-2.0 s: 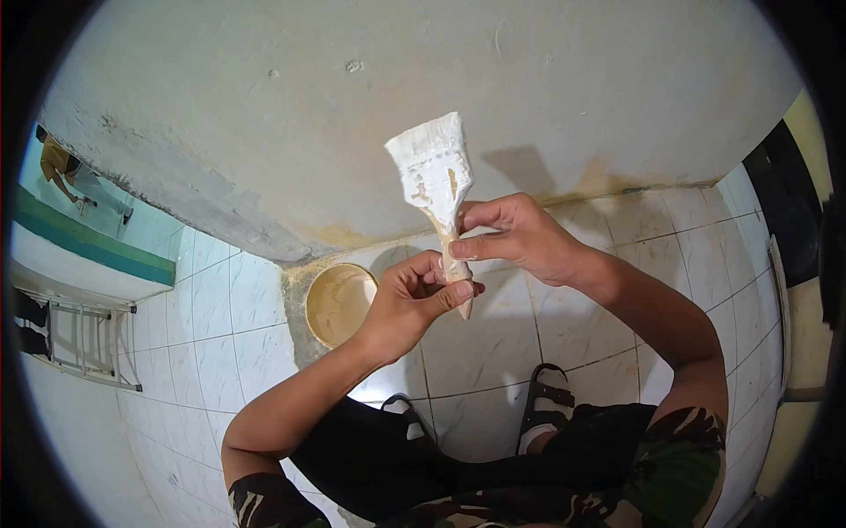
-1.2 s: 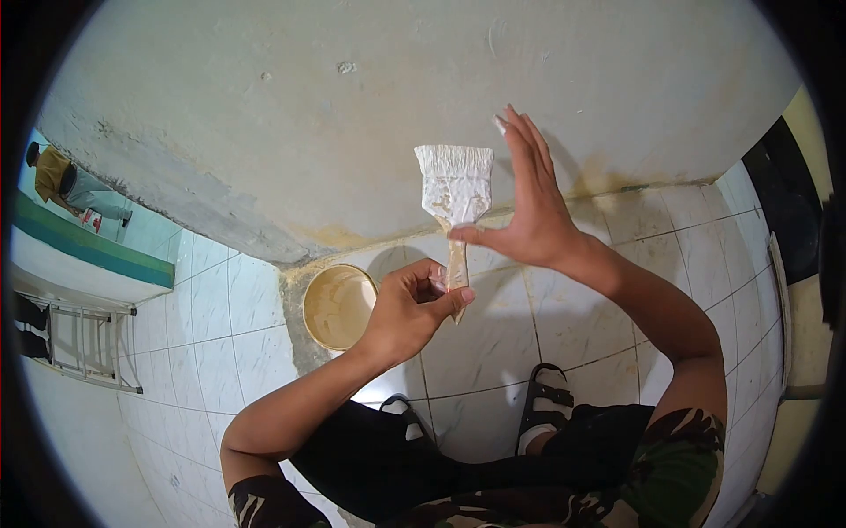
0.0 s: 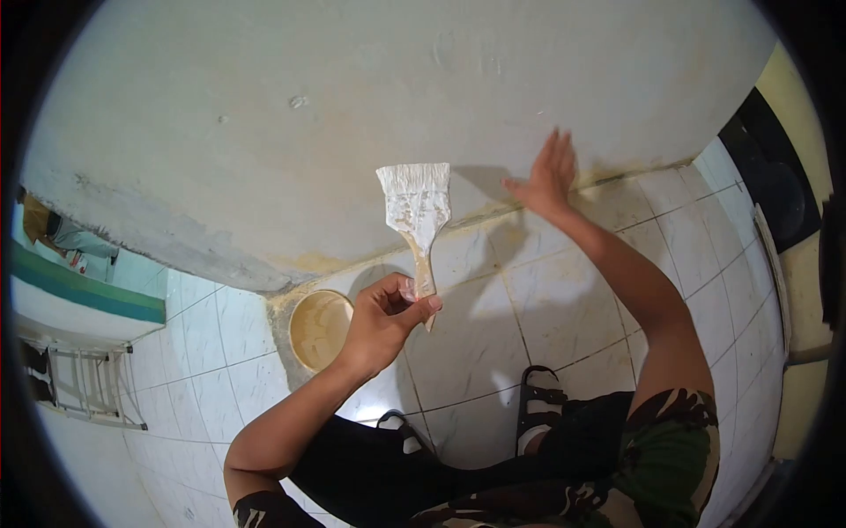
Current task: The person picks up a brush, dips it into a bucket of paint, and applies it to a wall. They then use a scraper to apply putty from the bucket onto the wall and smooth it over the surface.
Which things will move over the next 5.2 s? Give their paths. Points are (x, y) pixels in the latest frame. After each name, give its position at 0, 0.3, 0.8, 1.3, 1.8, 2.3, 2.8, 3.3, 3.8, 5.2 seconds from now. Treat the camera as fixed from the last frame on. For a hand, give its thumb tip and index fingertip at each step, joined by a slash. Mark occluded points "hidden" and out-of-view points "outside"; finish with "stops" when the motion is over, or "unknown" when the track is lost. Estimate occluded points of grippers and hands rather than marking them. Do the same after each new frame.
paint-covered wooden paintbrush: (418, 220) (405, 219) (431, 167) (332, 287) (313, 330) (318, 326) (320, 328) (324, 327) (335, 330) (280, 260)
left hand: (437, 303)/(425, 301) (431, 298)/(422, 298) (448, 296)/(436, 299) (397, 449)/(368, 439) (289, 452)/(284, 432) (267, 425)/(270, 408) (273, 420)/(270, 403) (279, 393)/(277, 377) (263, 405)/(259, 394) (266, 412)/(264, 396)
right hand: (507, 177)/(553, 136) (435, 245)/(437, 257) (444, 214)/(439, 223) (365, 302)/(374, 304) (326, 333)/(328, 331) (326, 340)/(328, 336) (344, 338)/(343, 328) (353, 340)/(350, 329) (364, 346)/(361, 332) (309, 292)/(309, 298)

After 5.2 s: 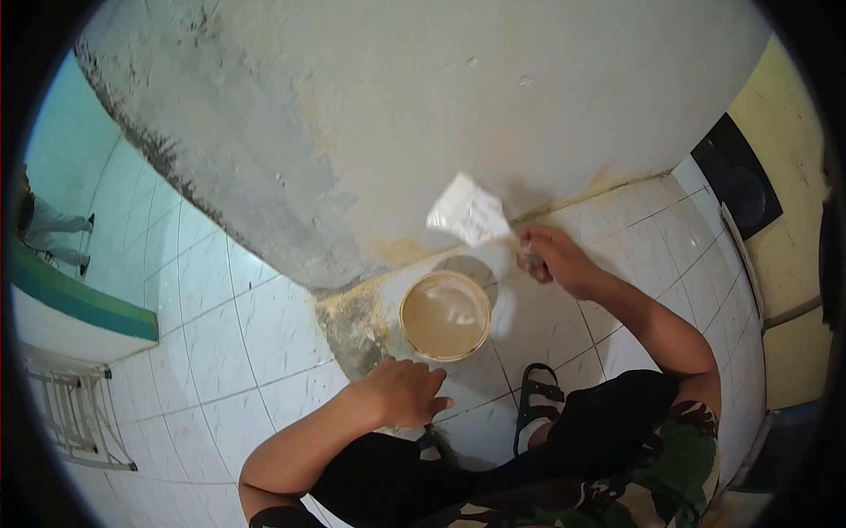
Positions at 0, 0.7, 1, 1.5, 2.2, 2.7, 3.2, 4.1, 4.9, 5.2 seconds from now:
paint-covered wooden paintbrush: (480, 219) (516, 116) (518, 190) (565, 44) outside (530, 129) (559, 119) (552, 97) (571, 17) (533, 92)
left hand: (451, 401)/(425, 389) (453, 388)/(425, 376) (455, 389)/(430, 377) (462, 399)/(437, 384) (458, 389)/(434, 375) (458, 381)/(434, 369) (466, 385)/(445, 365) (457, 377)/(436, 359) (455, 397)/(437, 375) (435, 406)/(421, 377)
right hand: (526, 246)/(521, 253) (531, 158)/(527, 166) (548, 209)/(551, 209) (624, 51)/(608, 30) (654, 6)/outside (547, 184)/(550, 148) (583, 132)/(578, 115) (560, 152)/(567, 120) (614, 32)/(609, 15) outside

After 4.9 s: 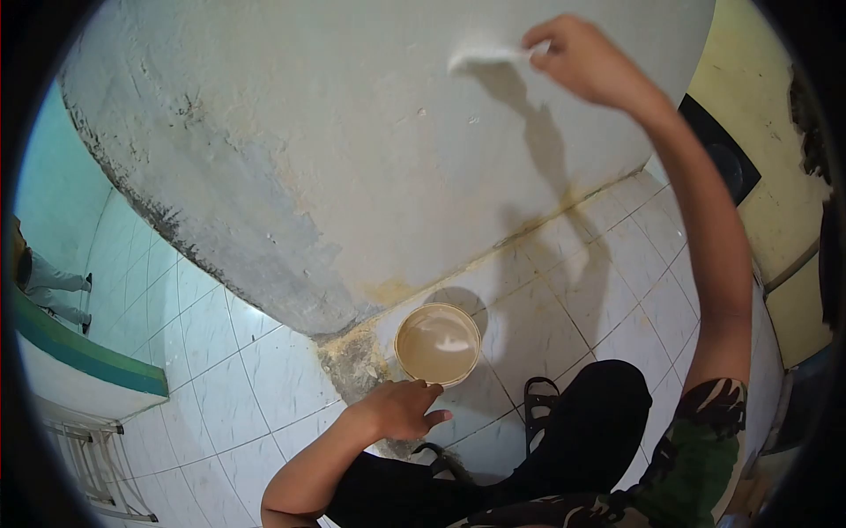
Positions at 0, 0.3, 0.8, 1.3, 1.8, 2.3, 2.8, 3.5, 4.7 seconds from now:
paint-covered wooden paintbrush: (496, 55) (476, 131) (450, 222) (443, 141) (453, 17) (430, 237) (409, 163) (420, 161) hidden
left hand: (449, 414)/(432, 396) (432, 423)/(418, 400) (421, 429)/(409, 406) (424, 429)/(412, 408) (425, 429)/(412, 410) (429, 426)/(416, 405) (433, 431)/(421, 405) (431, 428)/(415, 409) (473, 400)/(458, 381)
right hand: (535, 59)/(531, 43) outside (467, 258)/(464, 236) (471, 135)/(469, 124) (476, 52)/(477, 20) (445, 273)/(442, 252) (439, 160)/(439, 154) (437, 219)/(433, 184) (577, 53)/(572, 39)

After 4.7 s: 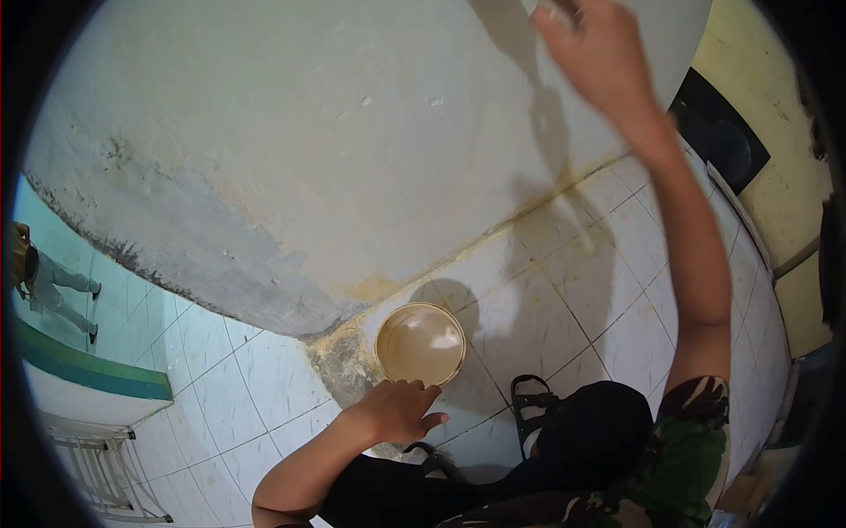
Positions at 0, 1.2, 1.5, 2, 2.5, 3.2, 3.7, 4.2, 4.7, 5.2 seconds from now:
paint-covered wooden paintbrush: hidden (516, 72) (512, 116) (506, 168) (540, 140) (572, 55) (543, 198) (506, 227) (435, 281) (416, 351)
left hand: (446, 417)/(434, 394) (458, 417)/(445, 395) (454, 418)/(440, 395) (450, 413)/(436, 388) (454, 406)/(439, 384) (455, 395)/(437, 374) (464, 390)/(444, 369) (459, 392)/(443, 370) (425, 408)/(409, 394) (384, 376)/(375, 381)
right hand: (546, 6)/outside (543, 59)/(535, 47) outside (518, 208)/(518, 184) (561, 144)/(558, 133) (583, 94)/(587, 76) (557, 210)/(553, 198) (615, 50)/(614, 43) (469, 279)/(460, 267) (428, 350)/(427, 348)

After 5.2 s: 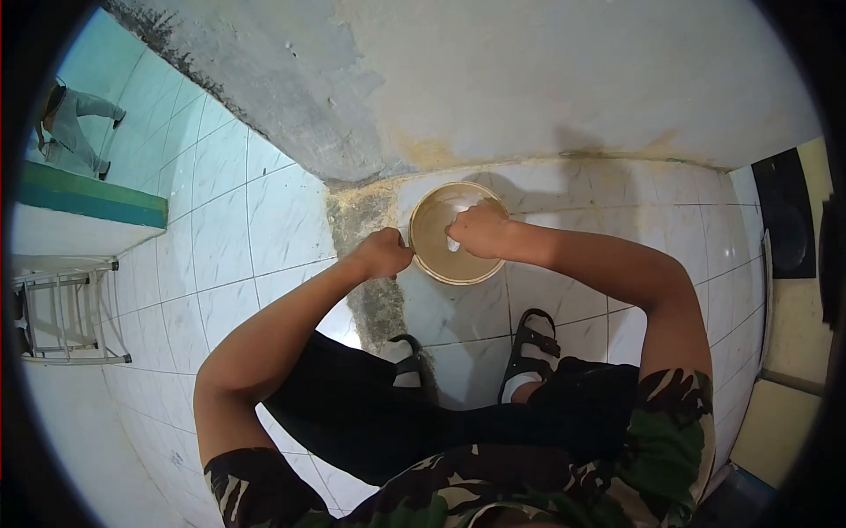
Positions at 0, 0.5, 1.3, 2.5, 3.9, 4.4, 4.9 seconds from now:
paint-covered wooden paintbrush: (455, 238) (448, 238) (414, 278) (383, 284) (405, 287) (400, 272) (417, 272)
cream paint bucket: (459, 234) (458, 234) (391, 280) (377, 285) stops
left hand: (411, 251)/(397, 253) (420, 246)/(408, 247) (356, 302)/(344, 300) (304, 415)/(304, 406) (333, 362)/(320, 341) (352, 381)/(347, 365) (373, 398)/(365, 381)
right hand: (469, 241)/(467, 239) (466, 248)/(461, 244) (445, 275)/(436, 271) (416, 302)/(414, 295) (443, 300)/(438, 294) (435, 284)/(434, 278) (455, 281)/(450, 278)

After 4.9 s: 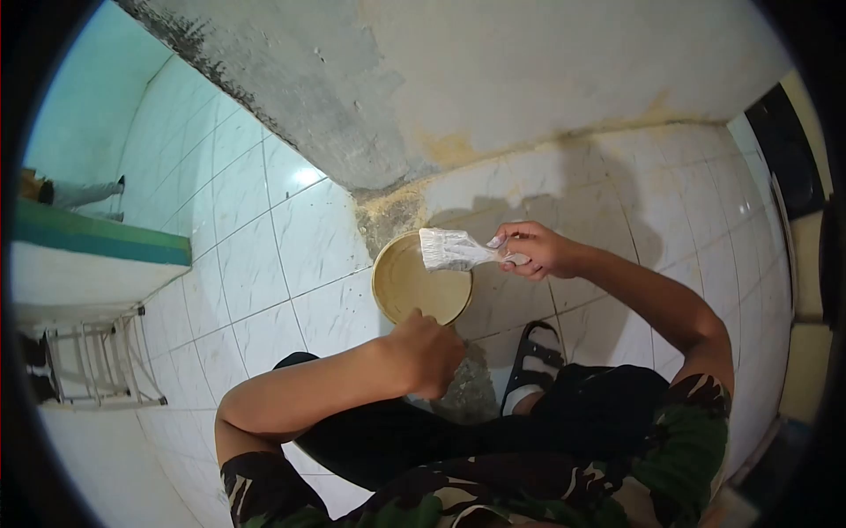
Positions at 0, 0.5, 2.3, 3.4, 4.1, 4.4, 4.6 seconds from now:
paint-covered wooden paintbrush: (464, 251) (471, 197) hidden hidden (265, 92) hidden hidden
left hand: (440, 380)/(429, 365) (490, 375)/(478, 364) (444, 361)/(448, 342) (436, 363)/(443, 342) (423, 377)/(433, 359) (434, 379)/(434, 357) (432, 380)/(432, 357)
right hand: (502, 253)/(497, 251) (522, 204)/(511, 200) unknown

